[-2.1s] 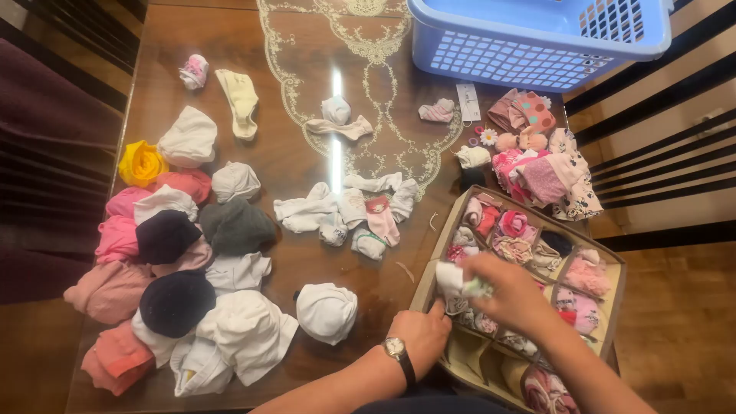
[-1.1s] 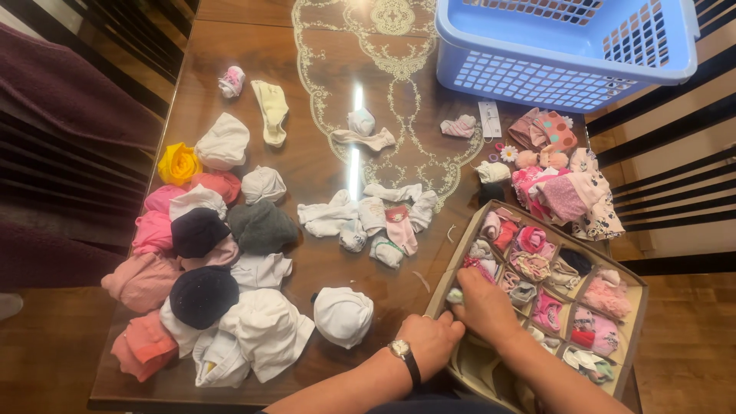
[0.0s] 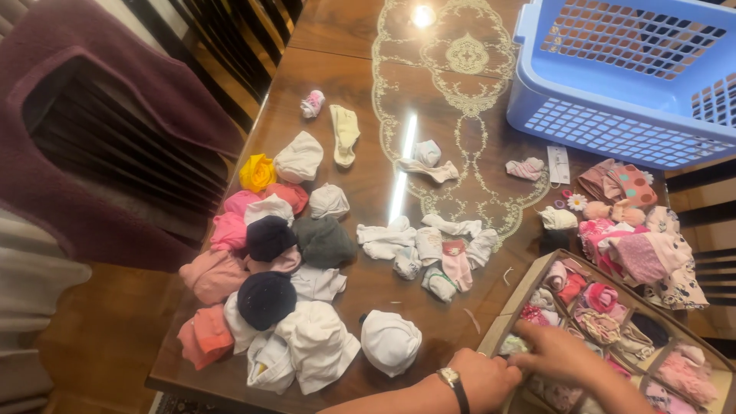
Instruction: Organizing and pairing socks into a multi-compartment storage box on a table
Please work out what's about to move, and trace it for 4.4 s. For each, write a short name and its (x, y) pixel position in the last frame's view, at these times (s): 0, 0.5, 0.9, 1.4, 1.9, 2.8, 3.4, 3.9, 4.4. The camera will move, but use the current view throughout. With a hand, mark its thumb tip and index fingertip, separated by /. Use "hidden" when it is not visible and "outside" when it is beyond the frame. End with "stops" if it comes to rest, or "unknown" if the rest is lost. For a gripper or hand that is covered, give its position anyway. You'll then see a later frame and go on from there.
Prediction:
cream rolled socks: (558, 219) (576, 216) (551, 190) (513, 201) (600, 260) (534, 339) (533, 349) (524, 333) (526, 337)
left hand: (504, 390)/(505, 379) (496, 385)/(500, 381) (501, 380)/(504, 372) (500, 378)/(502, 375) (522, 370)/(530, 356) (516, 377)/(516, 373) (521, 386)/(523, 383) (520, 389)/(520, 392) (528, 389)/(530, 392)
right hand: (512, 362)/(516, 344) (527, 220)/(550, 213) (520, 219)/(506, 208) (524, 210)/(520, 202) (592, 283)/(598, 252) (531, 353)/(523, 326) (564, 358)/(527, 337) (522, 338)/(539, 339) (528, 342)/(539, 342)

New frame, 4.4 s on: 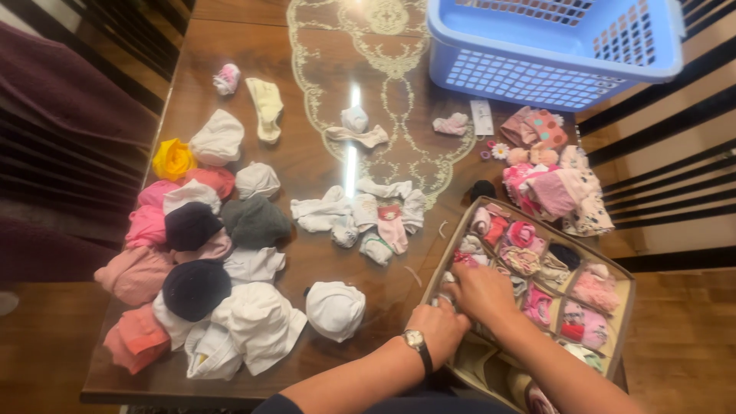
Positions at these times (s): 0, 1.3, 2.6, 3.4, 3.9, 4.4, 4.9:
white ankle sock: (312, 214) (306, 216) (336, 224) (343, 251) (321, 187) (325, 201) (314, 169)
small white sock: (384, 187) (384, 187) (384, 187) (384, 187) (381, 188) (396, 159) (405, 161)
plain white sock: (336, 202) (336, 202) (304, 205) (320, 226) (342, 187) (350, 192) (358, 196)
left hand: (455, 326)/(459, 328) (315, 243)/(314, 218) (315, 244)/(320, 206) (322, 232)/(316, 234) (320, 179)/(311, 172) (316, 212)/(321, 183) (284, 164)/(296, 137)
right hand: (449, 284)/(460, 282) (340, 254)/(333, 238) (362, 228)/(360, 214) (368, 266)/(369, 248) (396, 176)/(411, 163) (404, 150)/(413, 146) (408, 152)/(413, 130)

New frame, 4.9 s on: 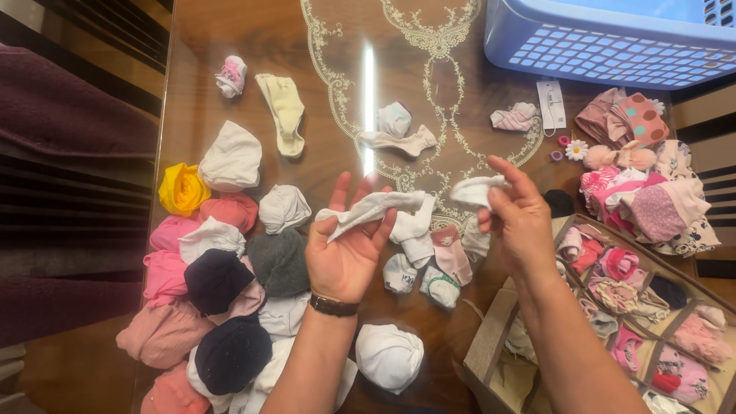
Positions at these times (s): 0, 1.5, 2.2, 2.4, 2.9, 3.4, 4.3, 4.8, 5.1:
white ankle sock: (366, 209) (418, 282) (442, 369) (447, 362) (460, 369) (521, 412) outside (568, 350) (580, 343)
small white sock: (477, 191) (484, 290) (458, 367) (458, 355) (479, 365) (521, 408) outside (567, 349) (579, 343)
left hand: (336, 219)/(345, 177) (383, 289)/(410, 302) (448, 378)/(444, 385) (455, 377)/(437, 376) (490, 400)/(496, 389) (491, 398)/(494, 399) outside (525, 378)/(520, 364) (526, 377)/(535, 368)
right hand: (490, 189)/(496, 159) (521, 272)/(497, 265) (476, 381)/(467, 371) (470, 370)/(473, 363) (494, 408)/(490, 362) outside outside/(563, 413) (577, 369)/(571, 350) (592, 359)/(594, 352)

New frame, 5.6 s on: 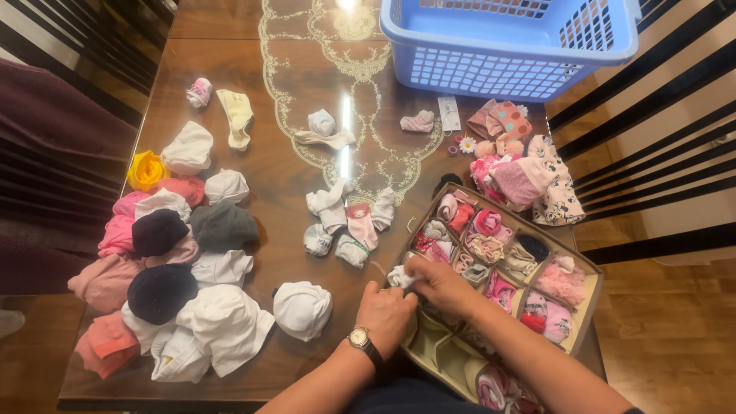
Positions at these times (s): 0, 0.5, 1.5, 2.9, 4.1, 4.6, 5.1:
white ankle sock: (401, 276) (403, 273) (421, 266) (421, 266) (421, 266) hidden hidden
small white sock: (401, 276) (403, 273) (421, 266) (421, 266) (421, 266) hidden hidden
white rolled socks: (332, 217) (332, 217) (332, 217) (332, 217) (332, 217) (332, 217) (316, 200)
white sock roll with blue lettering: (317, 239) (317, 239) (317, 239) (273, 225) stops
white sock roll with green stripe: (351, 251) (351, 251) (351, 251) (310, 231) (304, 221) (300, 228) (300, 228)
beige compartment storage box: (495, 297) (495, 297) (458, 283) (392, 199) stops
small pale pink strip: (407, 222) (407, 222) (407, 222) hidden (433, 144) (419, 144) (419, 144)
left hand: (408, 307)/(405, 312) (404, 308)/(405, 312) (366, 307)/(379, 301) (304, 241)/(302, 225) (298, 237)/(296, 224) (310, 264)/(310, 248) (279, 234)/(279, 222)
right hand: (418, 286)/(410, 278) (413, 282)/(411, 279) (411, 197)/(413, 197) (380, 263)/(384, 258) (431, 133)/(449, 144) (330, 194)/(318, 185) (306, 204)/(297, 184)

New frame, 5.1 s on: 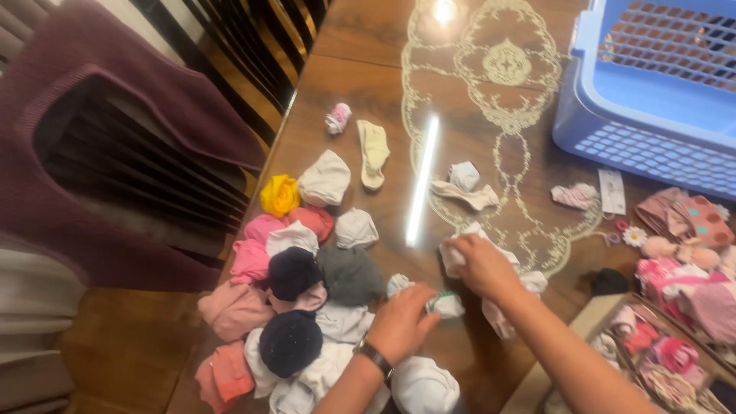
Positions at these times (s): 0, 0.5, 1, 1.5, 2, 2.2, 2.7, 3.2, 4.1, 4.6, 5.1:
white rolled socks: (453, 260) (458, 270) (481, 296) (481, 296) (481, 296) (481, 296) (481, 296) (500, 301) outside outside outside
long pale yellow sock: (373, 153) (384, 149) (435, 231) (458, 241) (463, 249) stops
short pale yellow sock: hidden hidden (447, 232) (482, 240) (504, 238) stops
pink and white rolled socks: (337, 118) (337, 118) (337, 118) (337, 118) (337, 118) (354, 111) (404, 129) (416, 148) (519, 365) outside (498, 408)
left hand: (437, 316)/(436, 299) (389, 180)/(388, 177) (442, 275)/(461, 256) (451, 288)/(466, 270) (359, 138)/(358, 112) (351, 134)/(348, 118) (394, 118)/(406, 76) (406, 149)/(406, 143) (526, 367)/(520, 339) outside/(536, 403) (492, 401)/(490, 364)
right hand: (453, 272)/(446, 244) (449, 272)/(452, 268) (457, 253)/(461, 255) (490, 241)/(493, 237) (535, 249)/(537, 242) (572, 273)/(569, 268) (506, 295)/(503, 281) (493, 300)/(507, 289) outside outside outside

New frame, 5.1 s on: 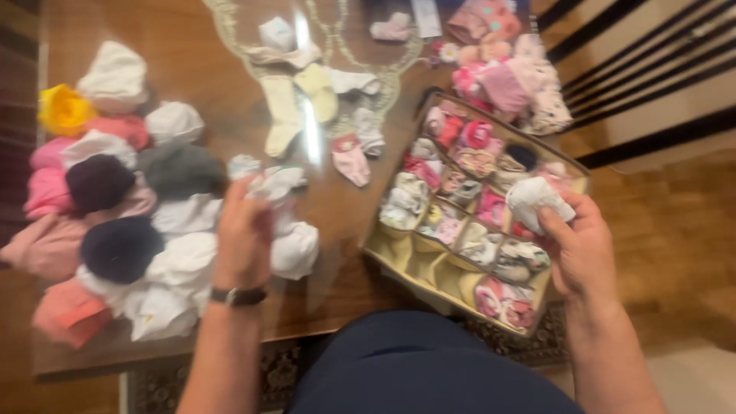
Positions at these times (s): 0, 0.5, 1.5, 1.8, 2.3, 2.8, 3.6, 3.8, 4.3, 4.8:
white rolled socks: (537, 204) (580, 236) (572, 224) (484, 251) (458, 256) hidden hidden hidden hidden hidden
pink and white rolled socks: (274, 207) (350, 228) (434, 286) (436, 299) (440, 282) (444, 262) (468, 267) (457, 273) (448, 280) (440, 287)
left hand: (269, 203)/(263, 176) (376, 221)/(370, 228) (439, 295)/(449, 270) (431, 308)/(434, 290) (448, 293)/(445, 281) (441, 201)/(451, 205) (436, 268)/(434, 276) (441, 273)/(437, 281) (436, 279)/(434, 284) (419, 303)/(414, 283)
right hand: (542, 210)/(553, 195) (588, 241)/(606, 232) (582, 233)/(594, 218) (486, 266)/(497, 242) (462, 264)/(470, 254) (432, 275)/(439, 216) (474, 277)/(470, 259) (466, 273)/(467, 271) (449, 270)/(447, 274) (358, 146)/(363, 132)

